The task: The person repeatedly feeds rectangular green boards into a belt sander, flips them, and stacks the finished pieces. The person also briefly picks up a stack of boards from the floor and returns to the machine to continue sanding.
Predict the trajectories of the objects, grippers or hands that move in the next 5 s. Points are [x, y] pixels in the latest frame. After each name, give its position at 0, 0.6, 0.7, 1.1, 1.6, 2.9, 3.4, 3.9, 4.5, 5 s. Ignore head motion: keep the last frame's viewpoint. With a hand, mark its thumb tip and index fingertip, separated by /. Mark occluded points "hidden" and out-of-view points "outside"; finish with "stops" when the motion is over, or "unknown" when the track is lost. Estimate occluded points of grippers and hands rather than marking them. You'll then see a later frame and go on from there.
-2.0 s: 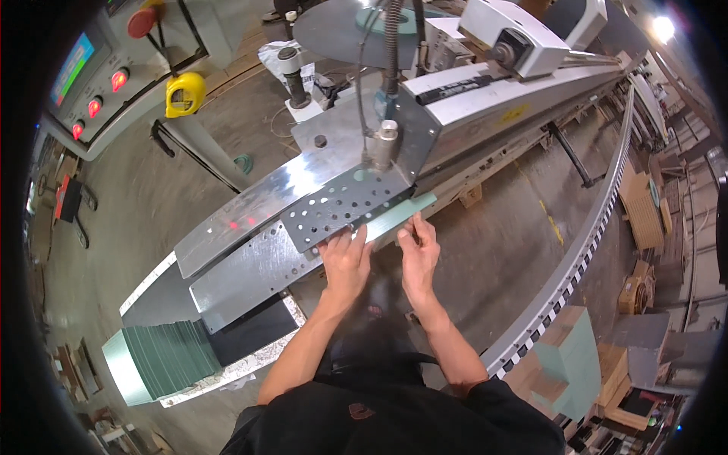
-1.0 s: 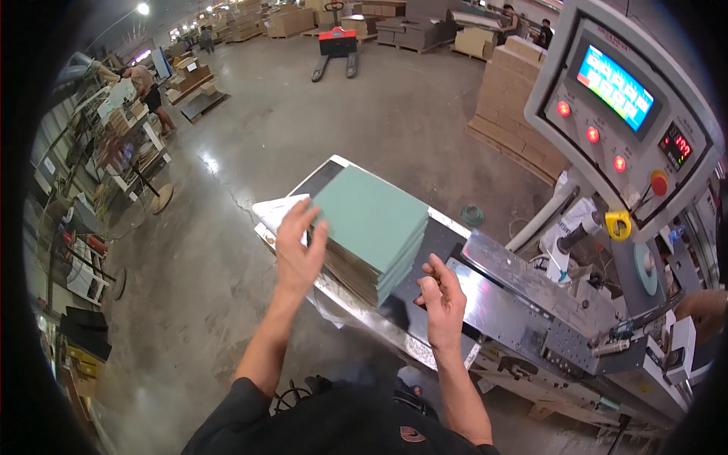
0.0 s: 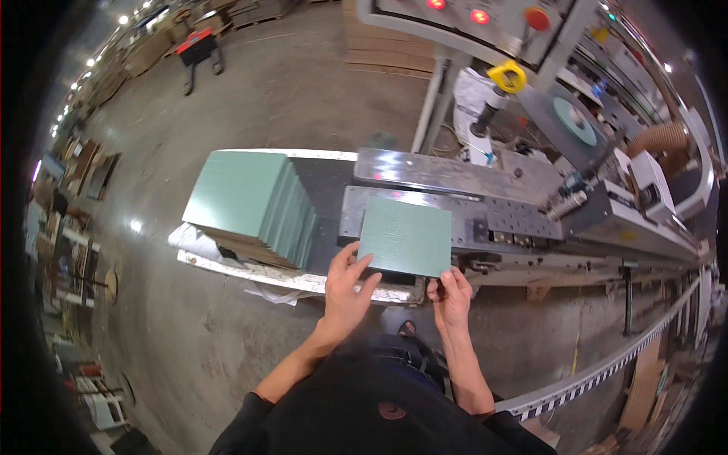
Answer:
green rectangular board: [405, 238] [426, 220] [423, 219] [427, 219] [486, 228] [591, 269] hidden hidden hidden hidden
green rectangular board: [234, 192] [234, 192] [234, 192] [234, 192] [234, 192] [234, 192] [239, 195] [387, 229] [410, 219] [409, 218]
left hand: [373, 277]/[368, 256] [383, 250]/[380, 235] [381, 249]/[378, 233] [381, 249]/[380, 232] [446, 258]/[447, 242] [206, 212]/[190, 200] [218, 232]/[206, 220] [358, 273]/[350, 250] [374, 249]/[369, 231] [366, 248]/[364, 229]
right hand: [442, 272]/[437, 266] [444, 259]/[440, 258] [431, 265]/[437, 257] [416, 264]/[432, 252] [479, 268]/[489, 259] [380, 242]/[378, 224] [284, 215]/[293, 224] [430, 256]/[422, 259] [426, 267]/[428, 260] [395, 261]/[410, 247]

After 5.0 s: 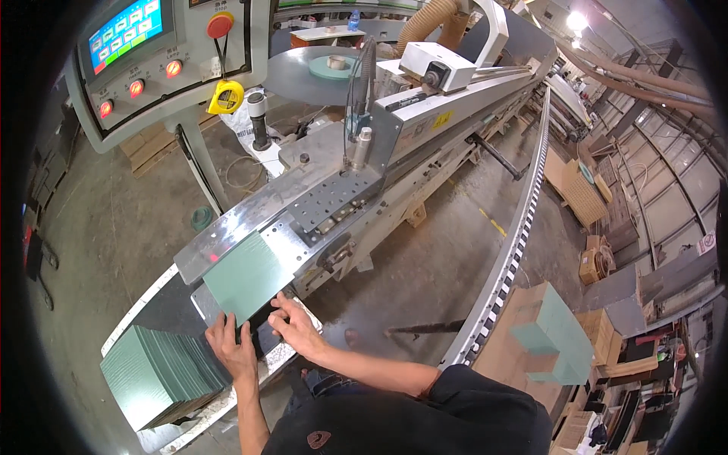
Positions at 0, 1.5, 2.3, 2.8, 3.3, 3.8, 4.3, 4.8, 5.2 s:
green rectangular board: [248, 278] [393, 189] hidden hidden hidden hidden hidden hidden hidden
green rectangular board: [135, 379] [135, 379] [153, 365] [208, 326] [246, 287] [243, 282] [262, 267] [323, 227] [376, 203]
left hand: [245, 328]/[230, 316] [361, 260]/[361, 246] [151, 416]/[139, 415] [223, 392]/[199, 387] [250, 331]/[236, 322] [240, 329]/[226, 318] [262, 313]/[248, 303] [321, 263]/[309, 251] [358, 229]/[350, 217]
right hand: [272, 317]/[273, 295] [372, 226]/[372, 215] [173, 381]/[175, 360] [252, 319]/[247, 314] [289, 282]/[291, 280] [270, 319]/[272, 301] [288, 300]/[286, 294] [346, 248]/[345, 236] [381, 213]/[381, 205]

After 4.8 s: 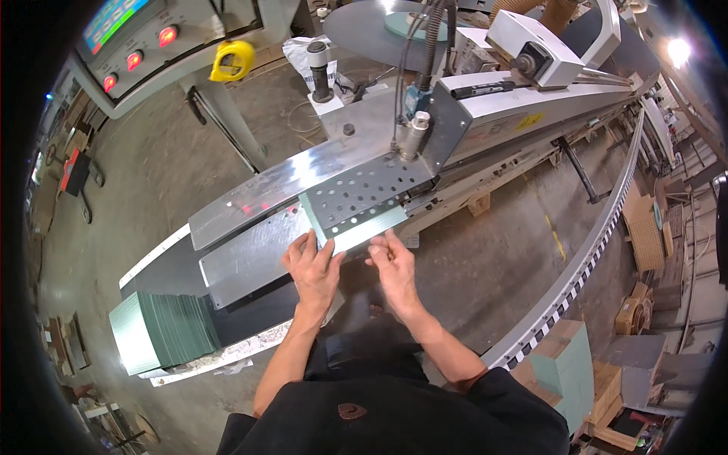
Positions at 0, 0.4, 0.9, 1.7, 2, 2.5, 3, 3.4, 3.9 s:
green rectangular board: [349, 220] [424, 204] [464, 200] hidden hidden hidden hidden hidden hidden
green rectangular board: [132, 334] [132, 334] [132, 334] [135, 344] [125, 340] [246, 285] [252, 260] [253, 257] [298, 236]
left hand: [342, 256]/[331, 240] [396, 226]/[389, 210] [187, 340]/[168, 331] [151, 367]/[137, 365] [157, 367]/[136, 367] [253, 321]/[236, 309] [252, 299]/[236, 288] [246, 298]/[234, 285] [292, 279]/[281, 266]
right hand: [375, 246]/[380, 228] [428, 213]/[434, 200] [313, 282]/[307, 266] [170, 333]/[177, 318] [162, 330]/[165, 318] [302, 284]/[300, 276] [303, 290]/[306, 275] [275, 300]/[285, 272] [327, 276]/[334, 251]

